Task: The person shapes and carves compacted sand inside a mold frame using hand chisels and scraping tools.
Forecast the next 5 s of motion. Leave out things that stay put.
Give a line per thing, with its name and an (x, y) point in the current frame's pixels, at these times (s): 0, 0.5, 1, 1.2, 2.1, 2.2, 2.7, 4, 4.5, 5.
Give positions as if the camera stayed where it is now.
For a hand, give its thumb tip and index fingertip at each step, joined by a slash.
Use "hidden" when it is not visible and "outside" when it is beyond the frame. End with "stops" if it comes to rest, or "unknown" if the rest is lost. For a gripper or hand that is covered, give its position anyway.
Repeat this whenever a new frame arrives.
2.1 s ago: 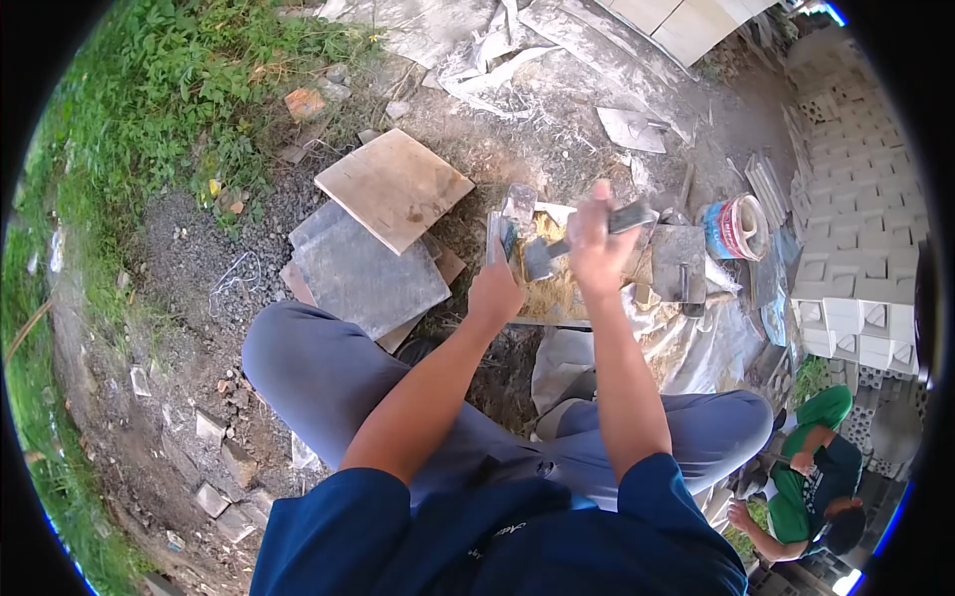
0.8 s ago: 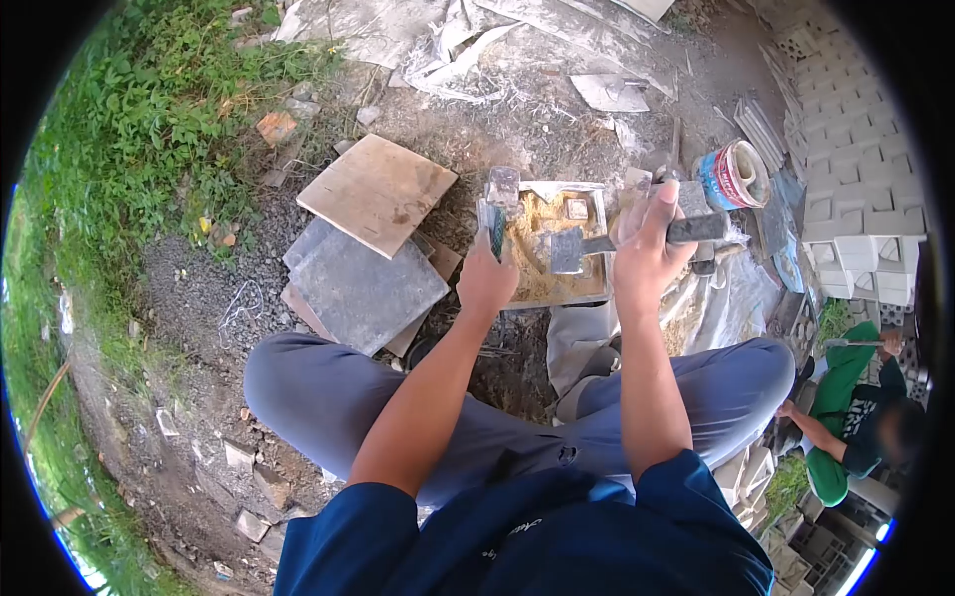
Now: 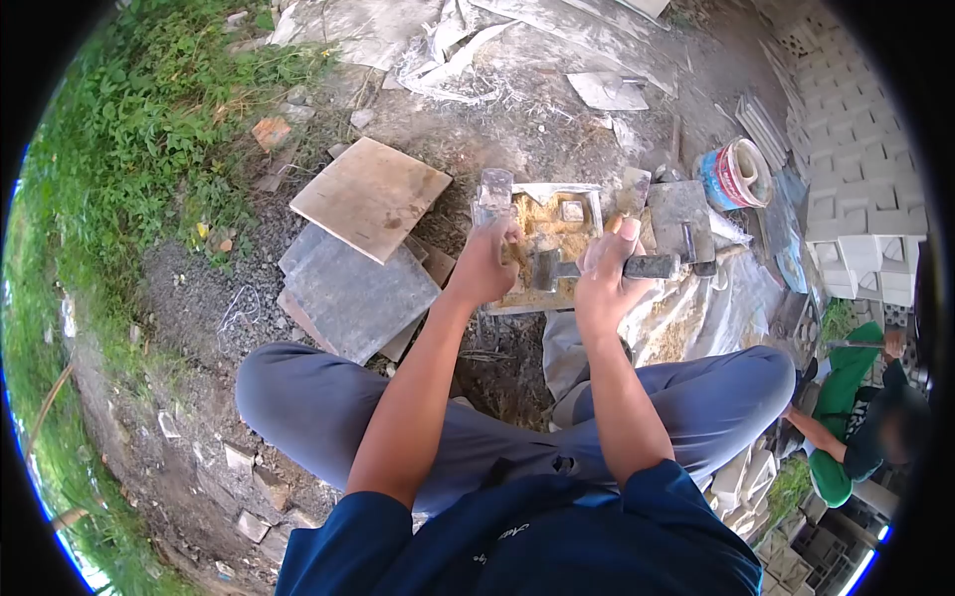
flat-bladed metal chisel: (600, 268) (584, 265) (574, 244) (574, 238) (564, 230) (567, 237) (550, 229) (523, 218) (534, 211) (517, 199)
left hand: (508, 259)/(516, 236) (498, 233)/(476, 212) (495, 219)/(471, 197) (496, 215)/(473, 194) unknown
right hand: (628, 225)/(605, 262) (664, 263)/(608, 277) (654, 227)/(622, 260) (660, 221)/(628, 256) (635, 203)/(609, 242) (647, 207)/(618, 248) (598, 205)/(591, 245) (548, 184)/(552, 228) (533, 196)/(540, 215) (539, 158)/(550, 209)

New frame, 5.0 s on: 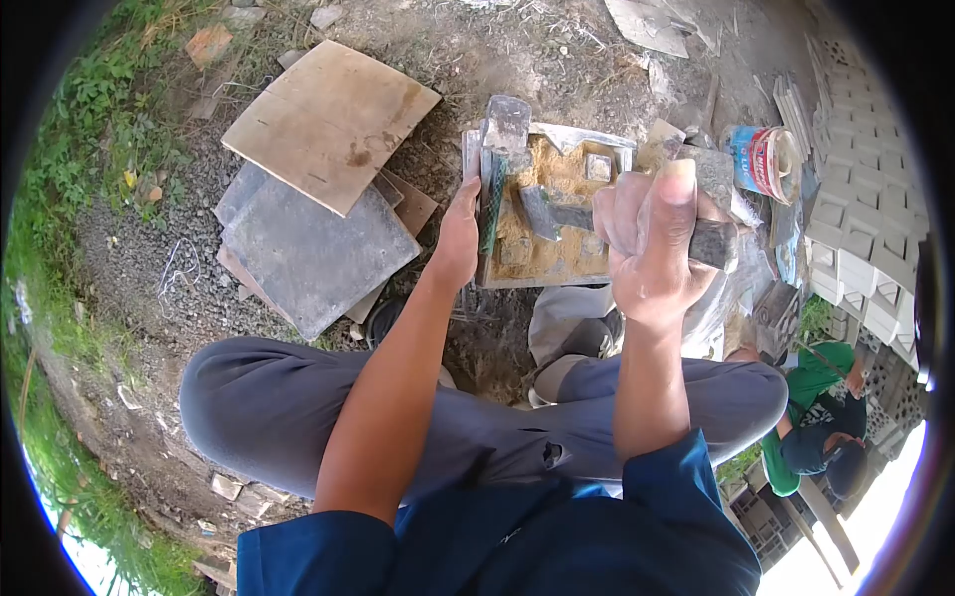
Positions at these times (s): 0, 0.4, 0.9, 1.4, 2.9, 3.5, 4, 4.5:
flat-bladed metal chisel: (604, 222) (612, 220) (626, 222) (672, 188) (646, 155) (643, 149) (651, 150) (664, 179)
right hand: (674, 175)/(649, 249) (695, 173)/(663, 235) (721, 172)/(677, 225) (863, 248)/(780, 230) (798, 138)/(725, 170) (788, 114)/(725, 147) (802, 125)/(739, 155) (850, 201)/(767, 222)

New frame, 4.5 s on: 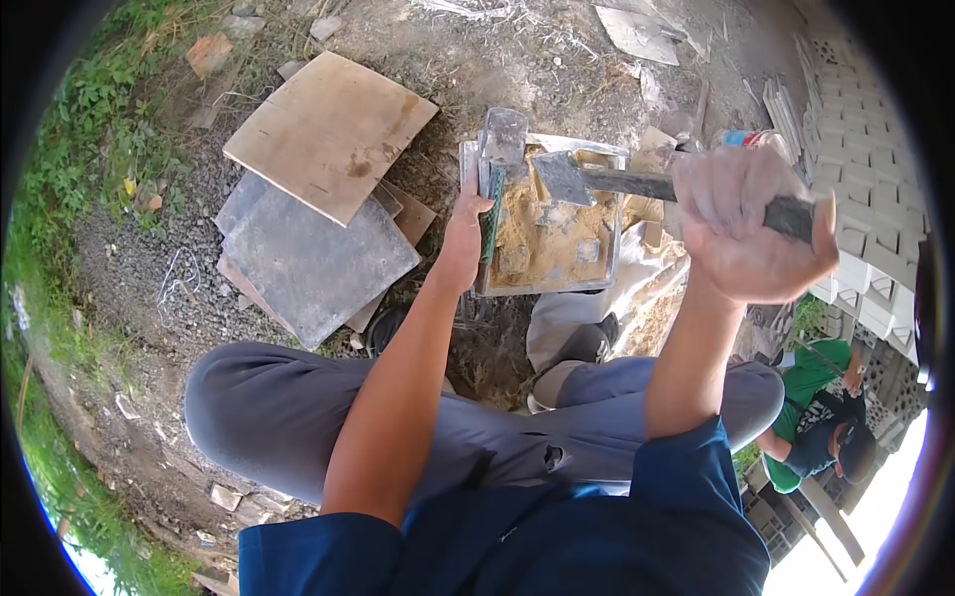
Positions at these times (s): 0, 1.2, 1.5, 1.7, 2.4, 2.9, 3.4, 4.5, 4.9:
flat-bladed metal chisel: (657, 186) (642, 223) (636, 219) (633, 219) (647, 255) (643, 270) (643, 268) (637, 249) (599, 185)
hammer with green-wrapped handle: (497, 176) (494, 174) (490, 168) (490, 170) (421, 191) (423, 228) (440, 207) hidden hidden
left hand: (490, 199)/(485, 161) (490, 230)/(473, 164) (488, 223)/(476, 165) (496, 212)/(482, 185) (427, 228)/(412, 253) (420, 259)/(396, 272) (458, 220)/(424, 211) (467, 203)/(439, 206) (466, 203)/(440, 208)
right hand: (833, 199)/(755, 222) (816, 277)/(732, 271) (801, 259)/(717, 264) (792, 256)/(712, 262) (782, 279)/(708, 274) (754, 273)/(703, 273) (747, 273)/(698, 270) (766, 220)/(697, 257) (706, 86)/(665, 167)

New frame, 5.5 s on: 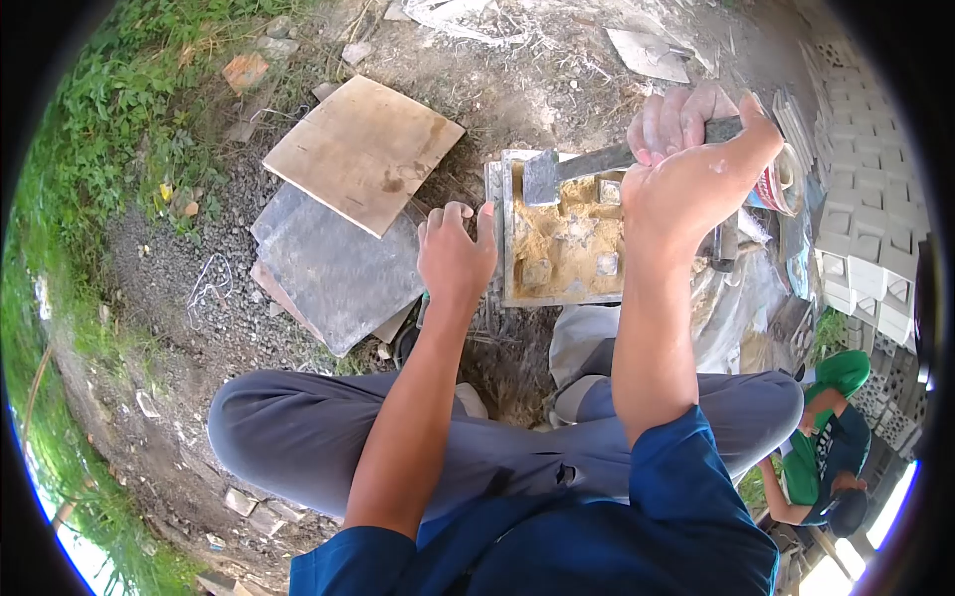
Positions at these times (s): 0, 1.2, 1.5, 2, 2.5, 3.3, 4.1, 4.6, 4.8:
flat-bladed metal chisel: (619, 155) (561, 149) (564, 142) (541, 158) (560, 157) (635, 226) (676, 285) (731, 394) (706, 425)
left hand: (488, 210)/(465, 218) (486, 205)/(464, 212) (484, 201)/(462, 207) (484, 198)/(463, 208) (486, 197)/(466, 208) (492, 194)/(472, 205) (513, 239)/(528, 205) (476, 261)/(476, 249) (461, 290)/(484, 266)
right hand: (731, 100)/(701, 144) (655, 60)/(643, 110) (641, 56)/(634, 109) (613, 13)/(575, 52) (629, 65)/(639, 95) (732, 199)/(683, 255) (701, 260)/(667, 266) (760, 375)/(710, 375) (759, 410)/(701, 405)

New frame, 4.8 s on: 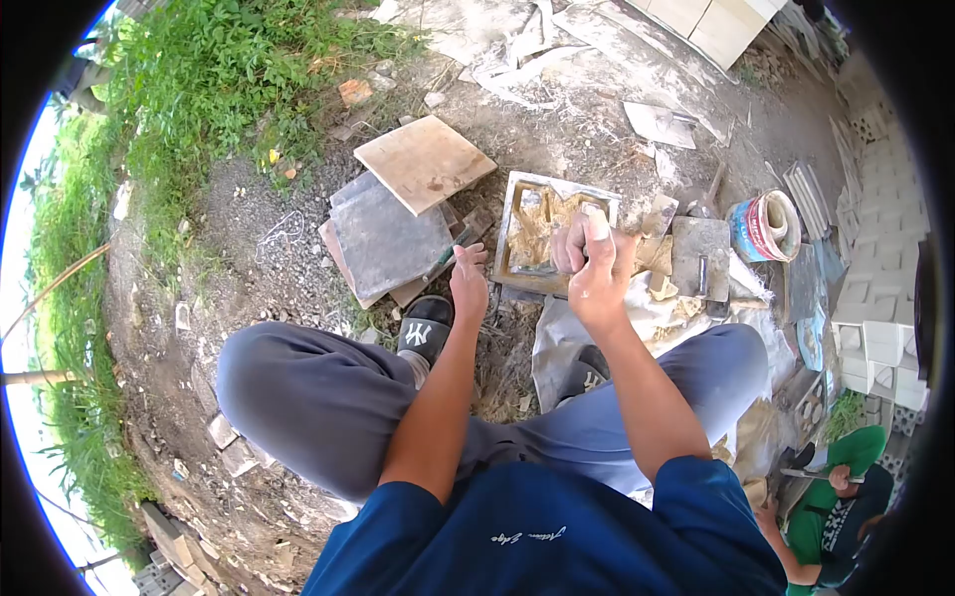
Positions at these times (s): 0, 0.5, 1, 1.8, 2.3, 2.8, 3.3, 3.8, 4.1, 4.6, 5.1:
flat-bladed metal chisel: (567, 259) (517, 249) (506, 251) (509, 237) (503, 242) (493, 241) (495, 240) (499, 241) (497, 241) (559, 215) (554, 218)
left hand: (456, 245)/(482, 246) (430, 231)/(461, 228) (426, 236)/(457, 233) (424, 230)/(453, 226) (423, 224)/(454, 221) unknown
right hand: (591, 221)/(576, 265) (540, 212)/(539, 255) (543, 217)/(539, 260) (526, 193)/(526, 235) (519, 211)/(519, 250) (523, 214)/(527, 260) (526, 222)/(525, 264) (523, 217)/(528, 261) (520, 220)/(526, 263) (638, 172)/(628, 214) (588, 188)/(592, 234)

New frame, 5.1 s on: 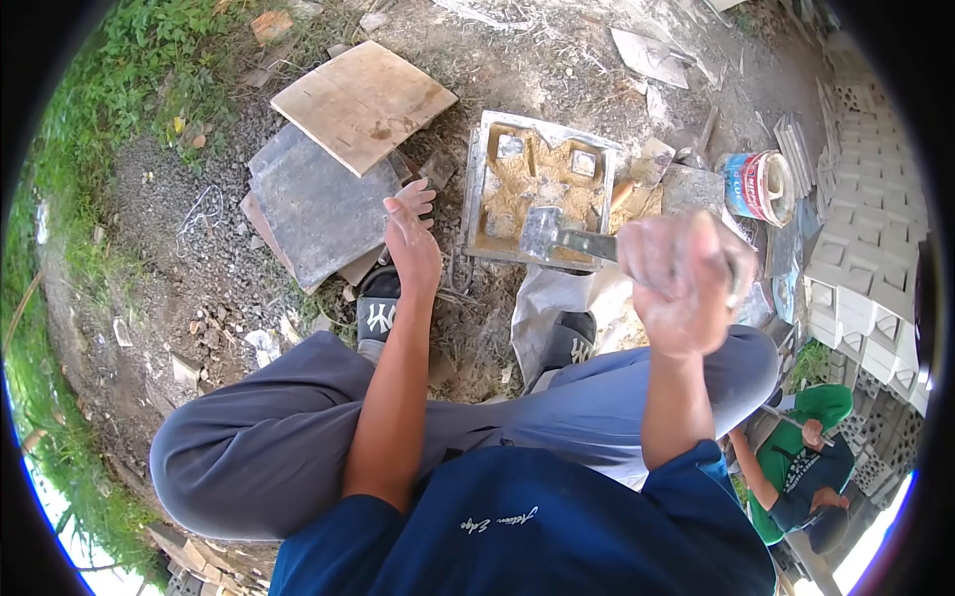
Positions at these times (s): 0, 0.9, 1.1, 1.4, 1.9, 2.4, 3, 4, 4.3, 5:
flat-bladed metal chisel: (612, 247) (599, 231) (604, 230) (589, 186) (584, 184) (572, 189) (576, 223) (636, 228) (636, 229) (540, 207)
left hand: (387, 199)/(425, 183) (493, 218)/(493, 186) (489, 214)/(487, 182) (484, 214)/(483, 183) (482, 214)/(481, 185) (482, 214)/(479, 183) (469, 215)/(452, 180) (479, 206)/(471, 199) (459, 205)/(476, 192) (453, 202)/(475, 191)
right hand: (683, 221)/(663, 277) (625, 180)/(618, 229) (627, 182)/(618, 235) (630, 160)/(616, 210) (636, 165)/(620, 208) (576, 158)/(566, 201) (586, 189)/(583, 232) (749, 196)/(702, 201) (749, 206)/(679, 187) (635, 190)/(562, 176)

